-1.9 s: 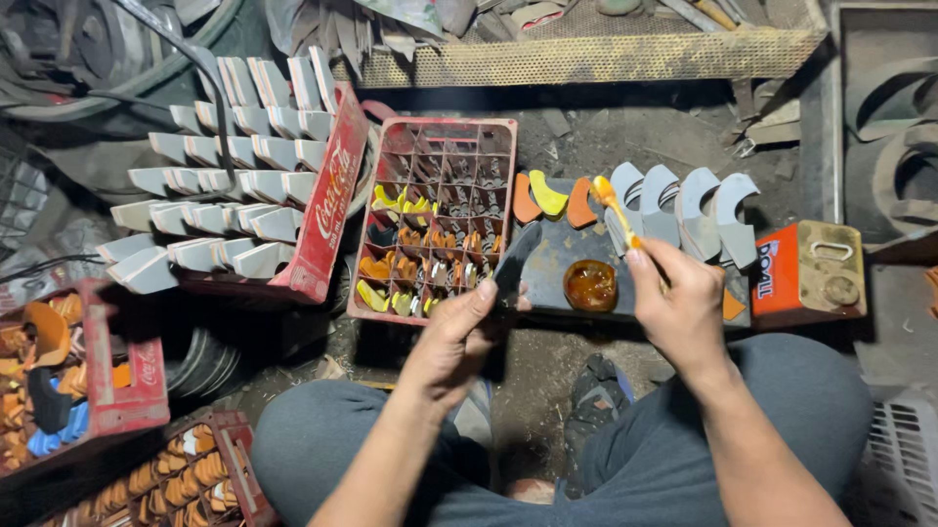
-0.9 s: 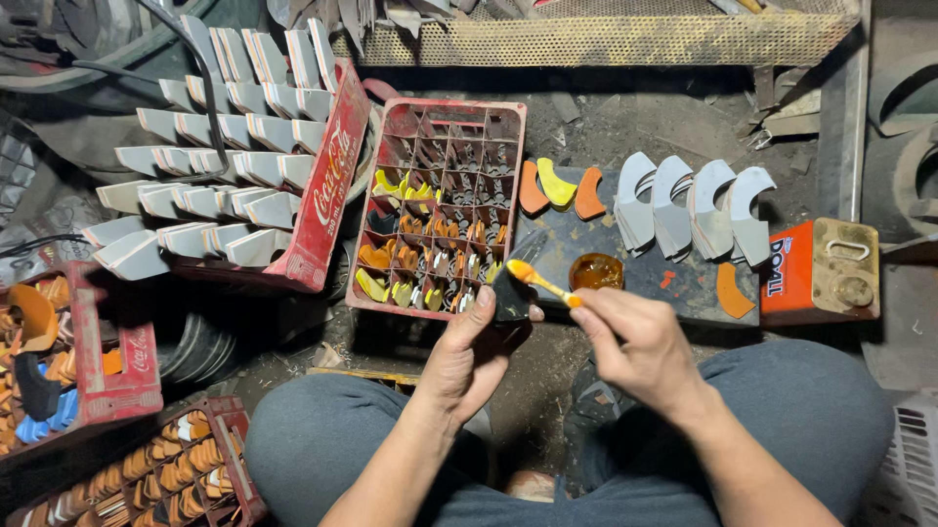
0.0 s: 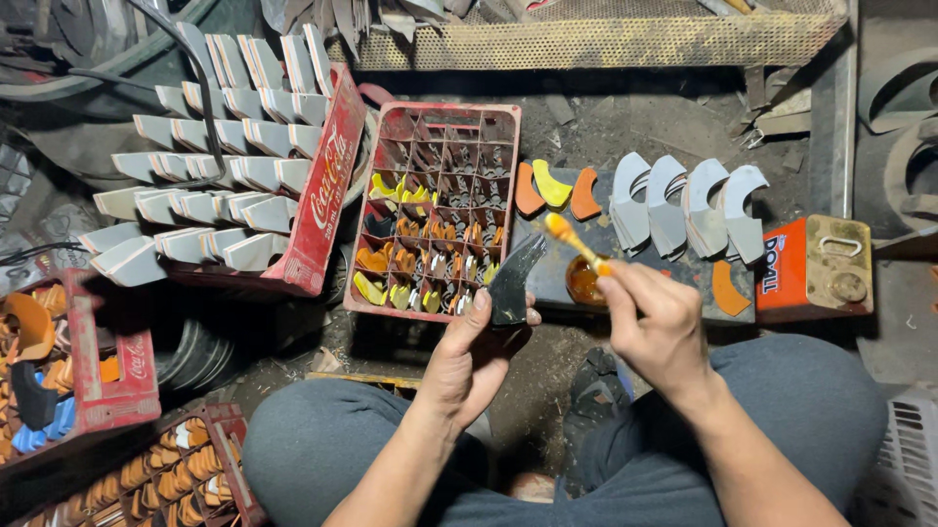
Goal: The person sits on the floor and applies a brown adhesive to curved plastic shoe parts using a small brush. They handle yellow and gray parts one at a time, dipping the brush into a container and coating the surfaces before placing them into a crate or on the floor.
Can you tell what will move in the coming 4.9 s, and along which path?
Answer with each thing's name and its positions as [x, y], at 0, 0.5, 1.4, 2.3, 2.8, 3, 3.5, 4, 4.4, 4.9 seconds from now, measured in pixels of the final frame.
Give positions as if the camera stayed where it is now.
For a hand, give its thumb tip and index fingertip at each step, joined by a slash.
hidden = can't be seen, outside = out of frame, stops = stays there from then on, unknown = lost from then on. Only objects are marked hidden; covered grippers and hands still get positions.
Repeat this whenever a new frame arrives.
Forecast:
yellow-orange toothbrush: [582, 249] [548, 280] [578, 255] [652, 233] [662, 246] [660, 249] [605, 169] [478, 128] [466, 158] [458, 169]
black curved shoe part: [511, 281] [519, 286] [518, 282] [554, 298] [583, 331] [585, 339] [534, 243] [459, 185] [455, 194] [457, 201]
left hand: [478, 296]/[514, 292] [487, 296]/[525, 303] [485, 297]/[524, 300] [552, 345]/[532, 299] [571, 385]/[567, 325] [574, 392]/[575, 334] [456, 327]/[401, 233] [421, 322]/[395, 298] [434, 320]/[411, 292] [437, 317]/[414, 294]
right hand: [597, 287]/[596, 271] [582, 302]/[580, 288] [593, 293]/[592, 278] [619, 282]/[607, 265] [618, 306]/[602, 298] [617, 316]/[601, 308] [565, 235]/[560, 222] [461, 165]/[467, 164] [458, 190]/[462, 187] [459, 201]/[469, 192]

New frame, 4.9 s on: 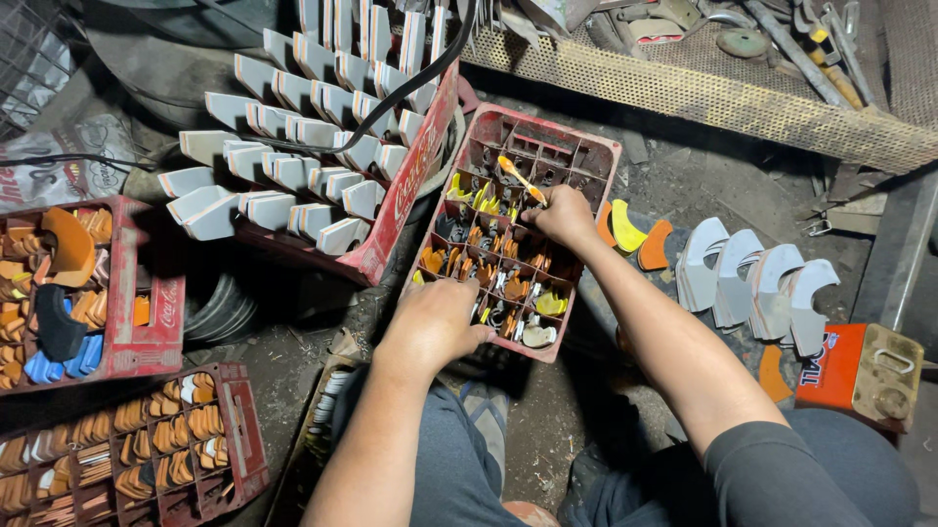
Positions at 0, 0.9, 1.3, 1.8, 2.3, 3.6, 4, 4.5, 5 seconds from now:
yellow-orange toothbrush: [525, 183] [522, 182] [562, 148] outside outside [800, 270] [688, 290] [664, 295] [636, 310]
orange curved shoe parts: [654, 244] [654, 244] [654, 244] [654, 244] [614, 249] [692, 266] [650, 306] [607, 315] [589, 326]
left hand: [486, 335]/[466, 304] [480, 340]/[465, 305] [481, 337]/[466, 304] [594, 309]/[596, 277] [625, 228]/[618, 192] [677, 247]/[667, 180] [635, 297]/[596, 231] [573, 279]/[568, 250] [560, 278]/[562, 251]
right hand: [518, 215]/[529, 208] [516, 216]/[525, 209] [559, 169]/[569, 167] [890, 279]/[856, 314] [912, 318]/[881, 302] [749, 290]/[748, 288] [645, 325]/[640, 315] [630, 325]/[619, 328] [590, 339]/[599, 345]

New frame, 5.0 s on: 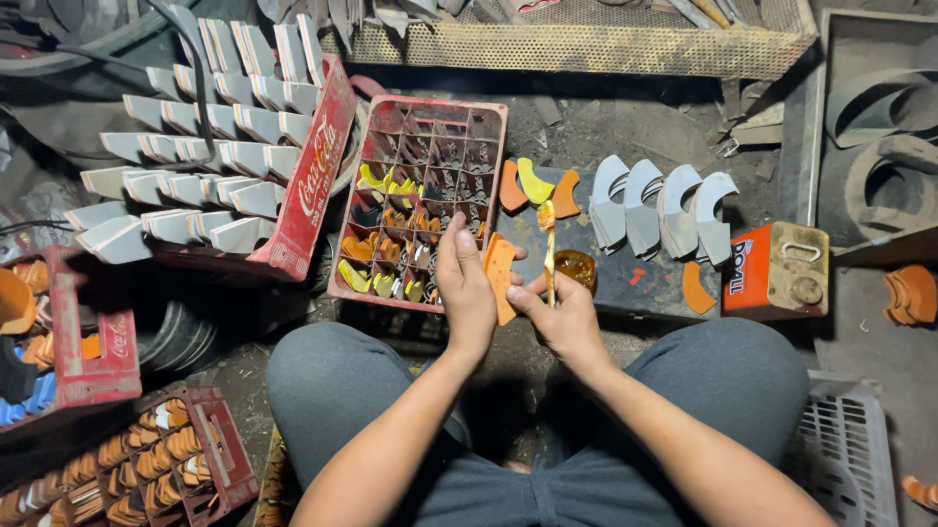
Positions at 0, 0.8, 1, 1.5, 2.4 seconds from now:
yellow-orange toothbrush: [550, 255] outside outside [886, 436] [759, 230]
orange curved shoe parts: [500, 275] [846, 306] outside [812, 378] [656, 260]
left hand: [464, 237]/[470, 214] [490, 255]/[512, 243] [491, 251]/[507, 241] [502, 254]/[507, 245] [650, 330]/[638, 227]
right hand: [513, 290]/[524, 294] [936, 305]/[901, 318] outside [817, 404]/[801, 408] [698, 257]/[690, 260]

